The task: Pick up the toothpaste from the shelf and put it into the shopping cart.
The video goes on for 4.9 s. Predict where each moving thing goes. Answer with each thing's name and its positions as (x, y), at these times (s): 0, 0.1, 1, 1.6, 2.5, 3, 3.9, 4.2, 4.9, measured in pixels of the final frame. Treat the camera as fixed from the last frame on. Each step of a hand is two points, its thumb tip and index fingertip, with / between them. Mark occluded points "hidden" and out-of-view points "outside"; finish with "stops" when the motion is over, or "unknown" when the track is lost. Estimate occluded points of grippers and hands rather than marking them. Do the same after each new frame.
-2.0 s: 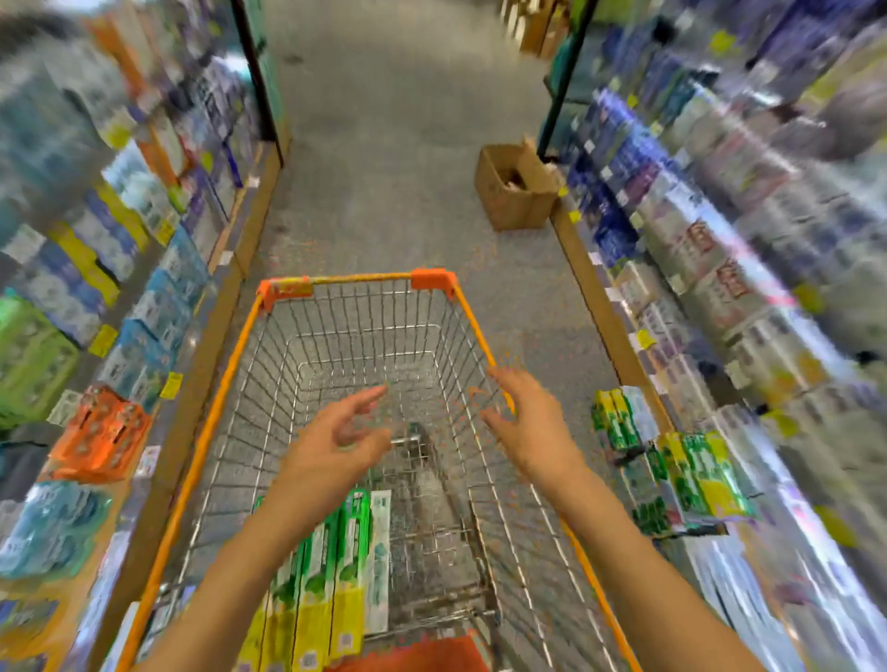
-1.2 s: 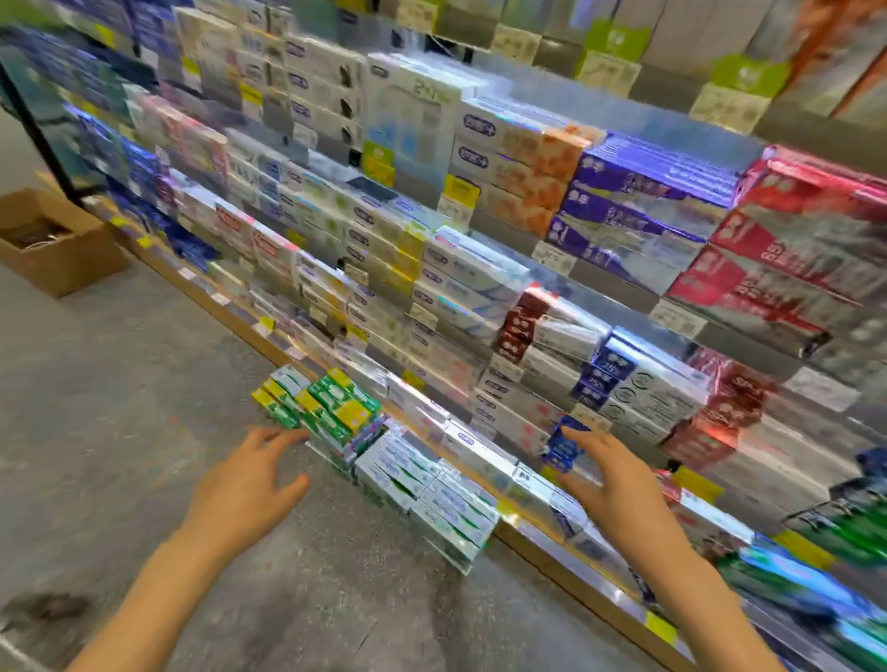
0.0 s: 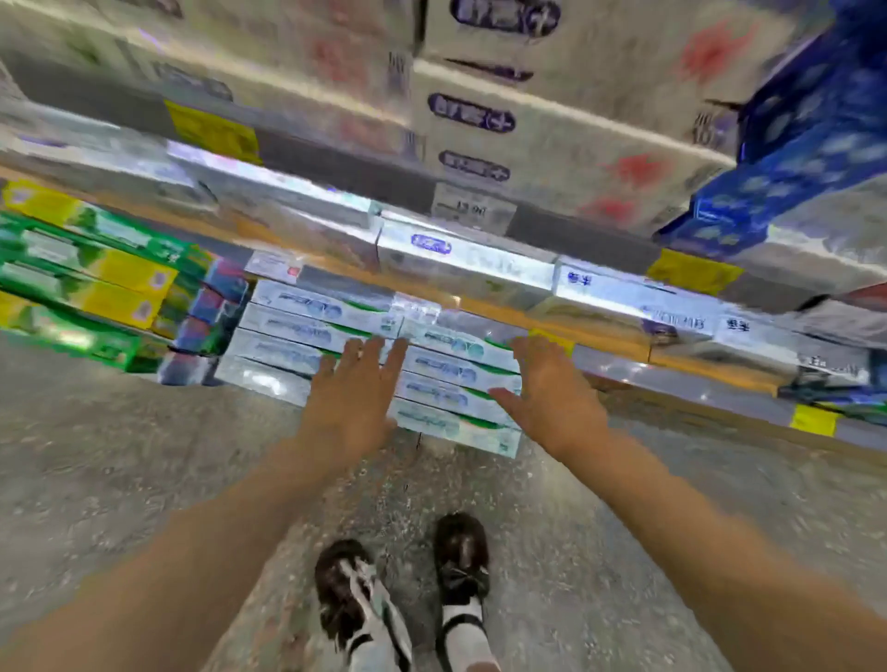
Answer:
white toothpaste box with teal circles: (450, 428) (450, 428) (446, 431) (479, 370) hidden hidden hidden hidden hidden
white toothpaste box with blue circles: (452, 399) (452, 399) (453, 402) (485, 324) hidden hidden hidden hidden hidden
left hand: (400, 409)/(402, 323) (411, 408)/(418, 326) (419, 422)/(442, 369) (428, 373)/(453, 276) unknown
right hand: (487, 384)/(503, 332) (474, 387)/(488, 335) (456, 472)/(480, 398) (529, 421)/(547, 336) unknown

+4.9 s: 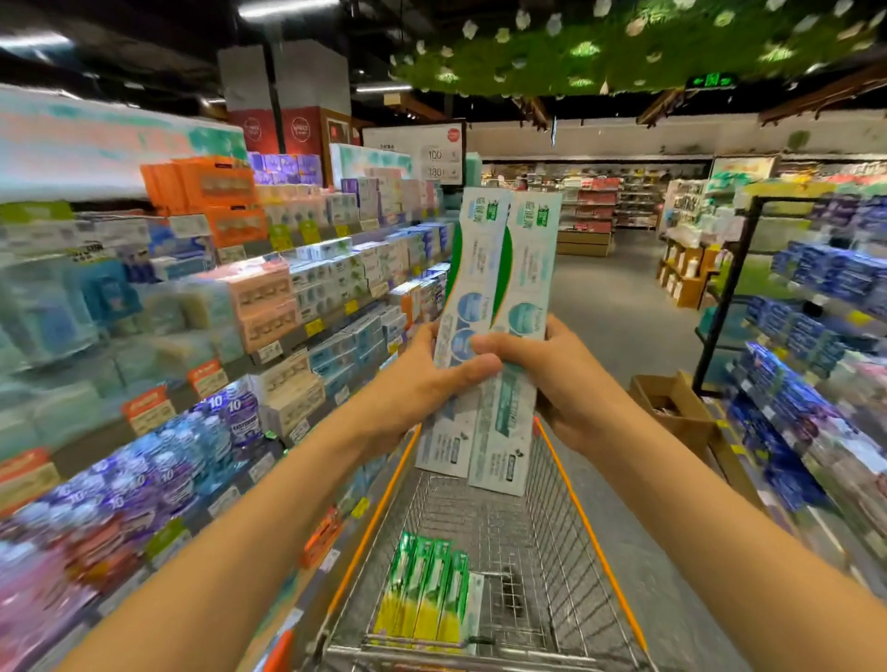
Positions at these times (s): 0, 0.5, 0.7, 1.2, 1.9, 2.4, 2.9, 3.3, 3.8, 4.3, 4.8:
white toothpaste box with teal circles: (517, 344) (476, 393) (465, 403) (464, 420) (486, 577) (470, 618) (466, 527) (466, 527) (466, 527) hidden hidden
white toothpaste box with blue circles: (464, 333) (446, 387) (436, 396) (439, 413) (447, 454) (446, 472) (454, 468) (471, 440) (491, 521) (469, 600) (463, 521)
left hand: (511, 364)/(474, 319) (476, 430)/(446, 384) (465, 442)/(437, 405) (467, 452)/(441, 429) (463, 482)/(442, 468) (461, 495)/(441, 481) (470, 495)/(452, 481) (494, 474)/(473, 462) (457, 454)/(444, 444) (446, 478)/(429, 468) (443, 457)/(433, 441)
right hand: (469, 346)/(473, 316) (446, 408)/(449, 384) (435, 424)/(439, 400) (445, 440)/(463, 407) (473, 576)/(495, 565) (468, 605)/(481, 599) (478, 468)/(472, 475) (465, 453)/(473, 437) (491, 534)/(503, 521) (465, 610)/(481, 598) (476, 495)/(481, 470)

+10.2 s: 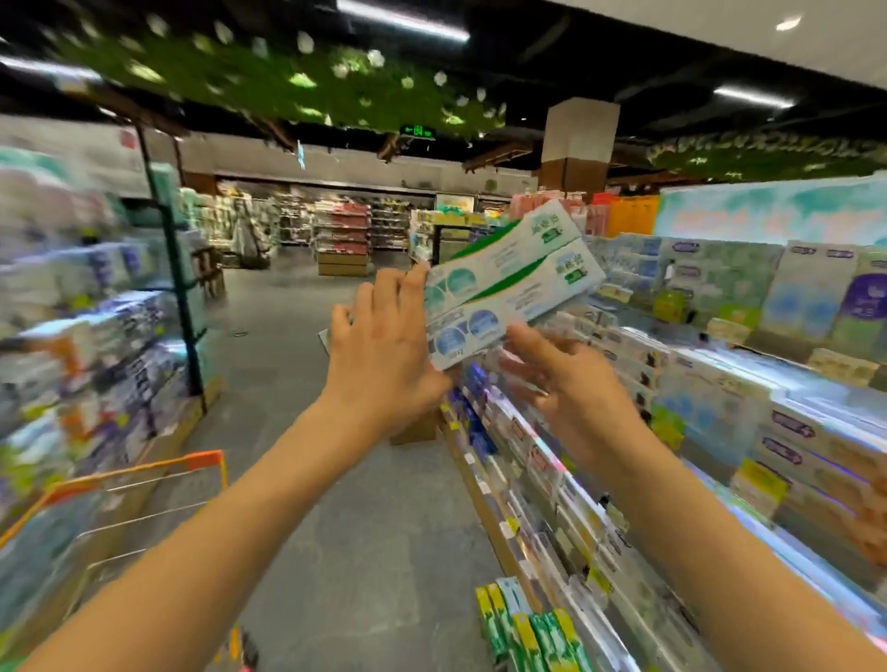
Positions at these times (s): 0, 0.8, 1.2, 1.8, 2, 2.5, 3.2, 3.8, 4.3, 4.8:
white toothpaste box with teal circles: (455, 284) outside outside (57, 520) (71, 551) (46, 603) (72, 605) (84, 596) (120, 587) outside
white toothpaste box with blue circles: (474, 326) outside outside (82, 506) (109, 535) (156, 648) outside (105, 633) stops
left hand: (464, 360)/(414, 274) outside outside (81, 519)/(81, 507) (97, 545)/(94, 537) (72, 598)/(56, 585) (96, 607)/(81, 591) (109, 596)/(96, 582) (108, 580)/(86, 575) (76, 569)/(51, 559)
right hand: (503, 325)/(525, 328) outside outside/(5, 393) (54, 515)/(81, 493) (83, 537)/(107, 521) (129, 636)/(186, 600) outside (87, 526)/(86, 544) (95, 572)/(127, 548) outside/(162, 657)

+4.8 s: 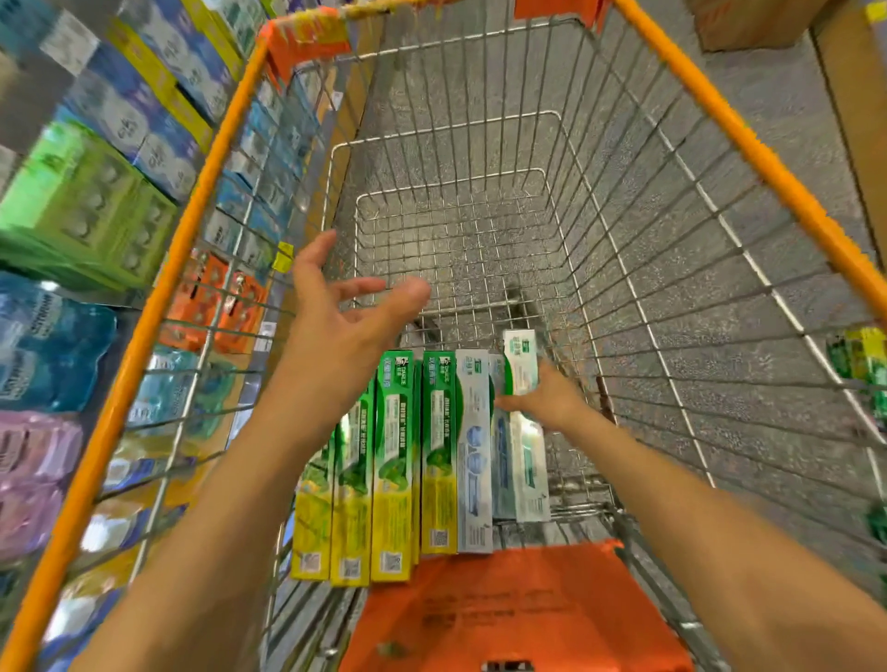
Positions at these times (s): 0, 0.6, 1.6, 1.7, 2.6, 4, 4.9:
white toothpaste box with teal circles: (525, 424) (507, 446) hidden hidden hidden hidden hidden
left hand: (429, 282)/(339, 216) (458, 310)/(365, 229) unknown

